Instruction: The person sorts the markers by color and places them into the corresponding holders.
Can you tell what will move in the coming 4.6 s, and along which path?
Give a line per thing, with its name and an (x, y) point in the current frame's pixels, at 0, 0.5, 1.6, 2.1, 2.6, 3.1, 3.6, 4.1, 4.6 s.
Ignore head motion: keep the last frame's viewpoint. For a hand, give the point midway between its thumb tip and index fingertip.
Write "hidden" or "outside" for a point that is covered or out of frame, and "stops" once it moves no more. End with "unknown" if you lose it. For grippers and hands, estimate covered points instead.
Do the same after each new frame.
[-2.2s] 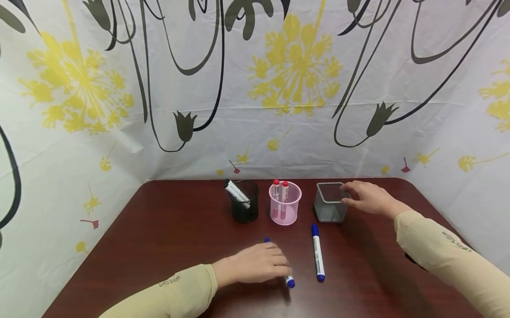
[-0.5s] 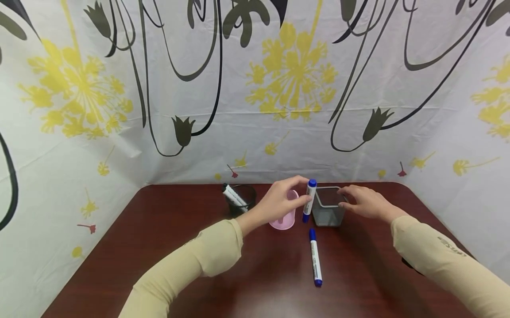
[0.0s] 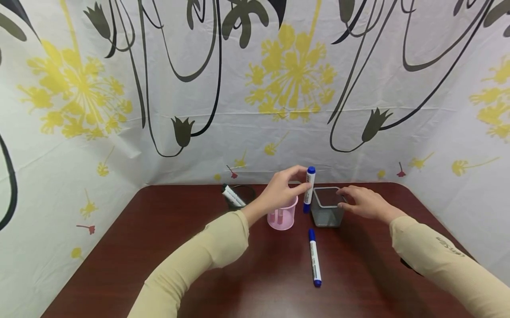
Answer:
white marker with blue cap: (308, 189) (313, 182) (327, 174) (327, 182) (324, 193) (325, 203) (323, 205) stops
left hand: (317, 180) (321, 171) (335, 164) (336, 172) (333, 183) (332, 193) (333, 194) (332, 193) (329, 239)

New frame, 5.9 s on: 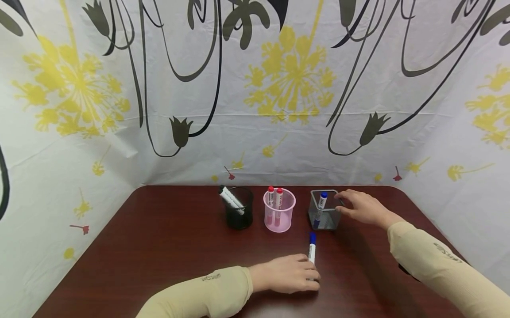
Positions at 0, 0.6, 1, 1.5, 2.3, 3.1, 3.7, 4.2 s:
white marker with blue cap: (312, 260) (312, 258) (309, 263) (310, 273) (312, 240) (316, 193) (324, 169) (331, 162)
left hand: (318, 286) (316, 279) (318, 281) (322, 274) (324, 232) (325, 179) (333, 154) (340, 147)

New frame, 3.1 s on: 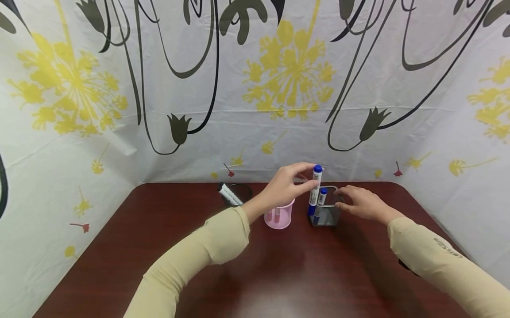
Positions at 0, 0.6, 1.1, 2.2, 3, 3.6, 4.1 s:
white marker with blue cap: (315, 190) (323, 166) (330, 159) (329, 186) (326, 199) (325, 202) (323, 198)
left hand: (324, 176) (332, 150) (340, 144) (340, 172) (336, 187) (335, 189) unknown

